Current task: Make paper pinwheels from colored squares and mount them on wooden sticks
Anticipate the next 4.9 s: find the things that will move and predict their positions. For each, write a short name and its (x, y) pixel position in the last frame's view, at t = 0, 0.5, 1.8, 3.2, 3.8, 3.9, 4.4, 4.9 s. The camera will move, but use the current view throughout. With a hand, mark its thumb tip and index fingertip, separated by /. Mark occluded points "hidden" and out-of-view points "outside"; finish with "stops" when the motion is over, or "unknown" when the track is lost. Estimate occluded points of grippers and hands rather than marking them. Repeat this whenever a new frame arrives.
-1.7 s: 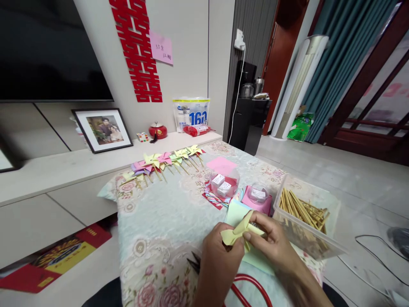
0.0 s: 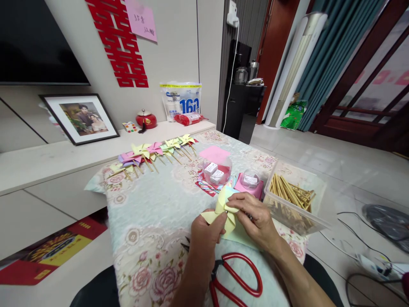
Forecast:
yellow paper pinwheel on a wooden stick: (224, 211) (208, 201) (207, 194) (201, 204) (219, 211) (220, 211) (219, 211) (202, 205)
left hand: (227, 212)/(222, 218) (212, 204)/(211, 208) (207, 207)/(204, 205) (204, 202)/(199, 197) (225, 210)/(221, 205) (225, 210)/(222, 206) (223, 209)/(220, 206) (206, 202)/(202, 201)
right hand: (239, 209)/(227, 207) (236, 207)/(233, 205) (208, 251)/(214, 256) (230, 239)/(242, 247) (236, 213)/(226, 205) (236, 212)/(227, 206) (234, 212)/(226, 203) (226, 223)/(228, 229)

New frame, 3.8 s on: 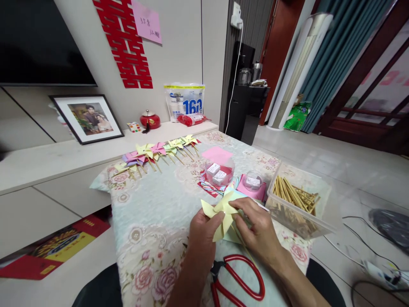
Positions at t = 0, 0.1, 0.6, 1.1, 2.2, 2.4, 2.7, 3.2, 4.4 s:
yellow paper pinwheel on a wooden stick: (222, 211) (222, 212) (221, 212) (204, 205) (214, 201) (213, 201) (220, 187) (209, 195) (161, 136)
left hand: (227, 211)/(224, 206) (227, 211)/(225, 206) (226, 210)/(222, 207) (209, 203)/(205, 201) (212, 206)/(209, 209) (211, 205)/(208, 208) (203, 203)/(197, 194) (227, 210)/(228, 212) (198, 196)/(209, 190)
right hand: (238, 214)/(229, 206) (238, 213)/(229, 207) (236, 213)/(228, 204) (228, 225)/(230, 231) (238, 214)/(238, 221) (237, 215)/(239, 224) (239, 209)/(240, 218) (225, 218)/(225, 227) (170, 155)/(173, 158)

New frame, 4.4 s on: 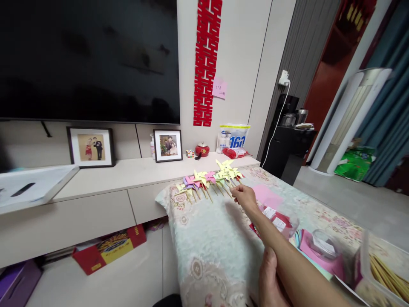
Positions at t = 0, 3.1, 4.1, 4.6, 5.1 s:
small clear round plastic container: (324, 244) (324, 244) (326, 241) (321, 240) (325, 225)
left hand: (273, 245)/(280, 240) (315, 275)/(302, 258) (313, 258)/(317, 257) (309, 261)/(315, 255) (302, 260)/(314, 261)

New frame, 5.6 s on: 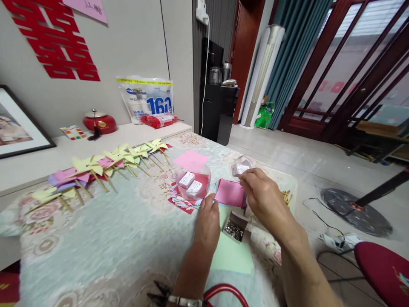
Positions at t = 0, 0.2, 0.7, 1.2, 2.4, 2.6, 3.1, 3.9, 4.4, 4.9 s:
small clear round plastic container: (243, 167) (245, 167) (245, 166) (247, 166) (253, 164) stops
pink paper square with diagonal cuts: (230, 193) (230, 193) (230, 193) (230, 193) (236, 192) (236, 192) (236, 192) (237, 192) (239, 191) (241, 190)
left hand: (209, 210)/(219, 202) (210, 210)/(220, 203) (213, 209)/(221, 206) (216, 211)/(225, 204) (227, 191)/(222, 181) (227, 191)/(223, 181) (227, 192)/(222, 181) (227, 192)/(225, 182) (223, 186)/(226, 186) (223, 188)/(227, 192)
right hand: (245, 182)/(237, 185) (247, 180)/(240, 186) (247, 179)/(241, 186) (249, 178)/(241, 182) (257, 174)/(247, 176) stops

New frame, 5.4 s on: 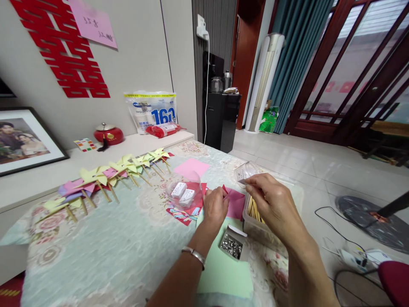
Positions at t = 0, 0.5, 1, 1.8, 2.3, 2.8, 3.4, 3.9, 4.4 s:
small clear round plastic container: (249, 173) (248, 173) (250, 172) (226, 186) (221, 201) (222, 199) (218, 203) (213, 209) (213, 209)
pink paper square with diagonal cuts: (235, 203) (236, 202) (232, 191) (170, 214) (169, 232) (180, 233) (187, 243) (187, 226) (175, 233)
left hand: (225, 199)/(227, 198) (226, 199)/(231, 199) (224, 188)/(224, 189) (165, 220)/(161, 215) (165, 234)/(159, 229) (175, 236)/(172, 225) (184, 243)/(184, 231) (158, 239)/(176, 224) (171, 240)/(178, 223)
right hand: (252, 187)/(242, 185) (252, 186)/(242, 184) (253, 185)/(244, 183) (228, 200)/(220, 204) (227, 214)/(220, 214) (228, 212)/(220, 209) (195, 225)/(200, 193) (195, 220)/(197, 205) (183, 228)/(188, 216)

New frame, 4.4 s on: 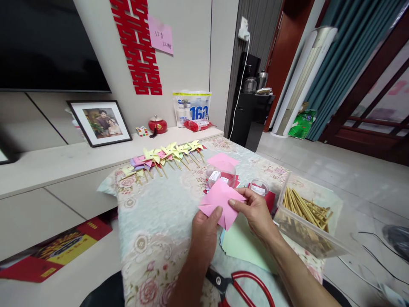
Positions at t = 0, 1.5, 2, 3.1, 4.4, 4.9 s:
pink paper square with diagonal cuts: (222, 203) (220, 204) (221, 213) (219, 217) (221, 214) (230, 219)
left hand: (223, 205)/(223, 197) (221, 206)/(217, 198) (227, 209)/(223, 206) (220, 205)/(217, 206) (223, 210)/(219, 200) (228, 215)/(223, 198)
right hand: (229, 201)/(230, 194) (235, 199)/(232, 192) (227, 209)/(225, 208) (228, 217)/(227, 217) (233, 215)/(221, 202) (229, 209)/(226, 208)

